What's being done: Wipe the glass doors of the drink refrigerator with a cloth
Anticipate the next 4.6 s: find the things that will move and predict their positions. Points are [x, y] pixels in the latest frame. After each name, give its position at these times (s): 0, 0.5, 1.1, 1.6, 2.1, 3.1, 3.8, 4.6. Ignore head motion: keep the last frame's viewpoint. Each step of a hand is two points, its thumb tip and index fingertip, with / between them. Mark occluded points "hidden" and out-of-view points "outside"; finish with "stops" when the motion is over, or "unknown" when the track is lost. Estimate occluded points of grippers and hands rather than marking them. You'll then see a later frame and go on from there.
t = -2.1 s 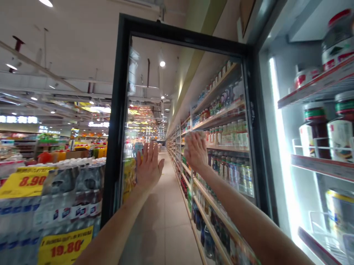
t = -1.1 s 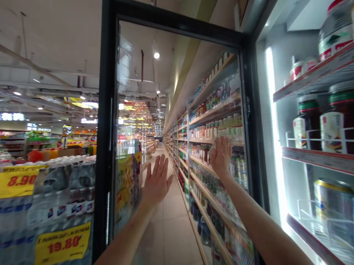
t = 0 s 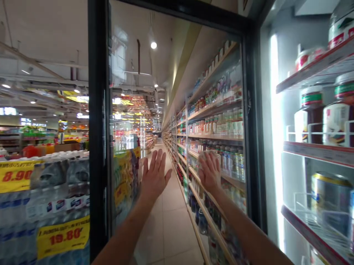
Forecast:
small whitish cloth: [210, 160] [242, 162] [196, 157] [229, 149] [214, 143] [237, 127] [181, 118] [168, 132]
left hand: [170, 168]/[166, 153] [170, 168]/[165, 153] [170, 169]/[165, 153] [169, 168]/[166, 153] [169, 168]/[166, 153] [168, 167]/[166, 153] [166, 168]/[166, 154] [149, 156]/[143, 141]
right hand: [202, 169]/[202, 157] [226, 164]/[234, 152] [197, 163]/[195, 151] [217, 154]/[221, 142] [210, 149]/[211, 137] [227, 126]/[232, 117] [182, 124]/[178, 113] [168, 136]/[162, 125]

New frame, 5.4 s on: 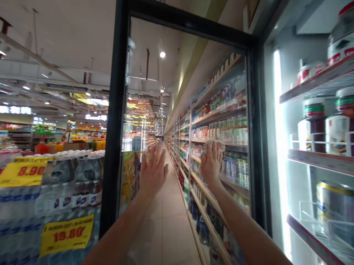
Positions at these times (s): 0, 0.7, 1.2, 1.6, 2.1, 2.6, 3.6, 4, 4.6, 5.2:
small whitish cloth: [213, 149] [208, 168] [222, 166] [225, 157] [208, 163] [214, 156] [195, 156] [206, 154] [231, 149] [213, 143]
left hand: [168, 165]/[166, 150] [177, 171]/[175, 156] stops
right hand: [199, 157]/[202, 144] [204, 175]/[203, 163] [212, 173]/[214, 162] [211, 167]/[214, 155] [207, 170]/[206, 159] [207, 164]/[206, 153] [199, 162]/[194, 151] [206, 161]/[203, 151] [218, 151]/[221, 140] [211, 148]/[208, 139]

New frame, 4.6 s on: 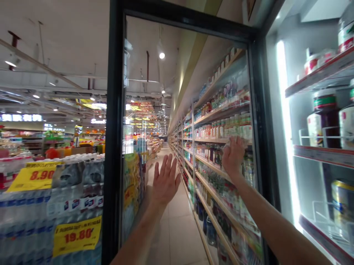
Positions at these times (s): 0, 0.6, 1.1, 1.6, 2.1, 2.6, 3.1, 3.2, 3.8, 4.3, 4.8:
small whitish cloth: [235, 147] [216, 142] [232, 128] [219, 118] [200, 116] [184, 132] [201, 129] [222, 124] [198, 136] [201, 132] [187, 142]
right hand: [222, 150]/[224, 139] [214, 147]/[211, 138] [221, 130]/[223, 121] [209, 121]/[211, 111] [193, 126]/[190, 116] [190, 135]/[184, 124] [198, 139]/[194, 128] [209, 132]/[210, 121] [202, 142]/[197, 132] [196, 142]/[193, 131] [190, 150]/[185, 136]

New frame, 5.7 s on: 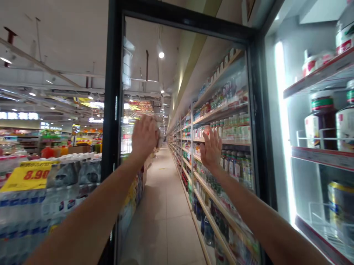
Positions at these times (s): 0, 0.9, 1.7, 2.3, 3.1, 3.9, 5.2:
small whitish cloth: [149, 128] [142, 120] [150, 127] [157, 149] [153, 145] [162, 144] [167, 158]
left hand: [162, 132]/[161, 123] [159, 132]/[158, 119] [163, 137]/[161, 123] [161, 161]/[163, 146] [167, 159]/[164, 144] [172, 157]/[173, 143] [170, 167]/[172, 153]

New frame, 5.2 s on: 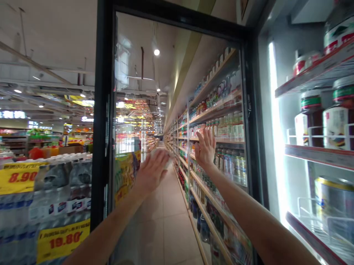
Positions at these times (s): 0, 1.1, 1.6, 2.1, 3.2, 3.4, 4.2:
small whitish cloth: [160, 157] [177, 149] [157, 130] [174, 133] [175, 133] [146, 122] [139, 148]
left hand: [163, 167]/[166, 152] [179, 156]/[183, 143] [173, 143]/[171, 129] [175, 139]/[177, 127] [176, 138]/[178, 127] [163, 133]/[160, 120] [154, 162]/[153, 148]

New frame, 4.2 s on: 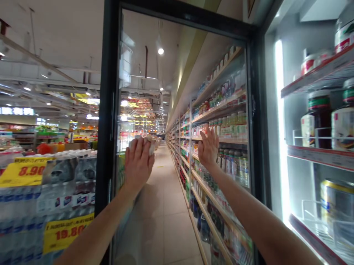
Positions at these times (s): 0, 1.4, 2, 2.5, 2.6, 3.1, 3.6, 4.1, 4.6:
small whitish cloth: [143, 146] [163, 139] [187, 148] [199, 136] [213, 128] [208, 126] [187, 136] [207, 134] [242, 137]
left hand: [157, 160]/[157, 146] [175, 152]/[174, 139] [184, 151]/[184, 135] [163, 155]/[167, 140] [163, 154]/[166, 140] [168, 154]/[167, 139] [171, 156]/[168, 140] stops
right hand: [200, 142]/[200, 132] [201, 142]/[200, 132] [195, 147]/[193, 134] [195, 143]/[193, 132] [204, 136]/[205, 125] [198, 133]/[199, 122] [190, 140]/[188, 129] [203, 141]/[202, 130] [230, 138]/[235, 128]

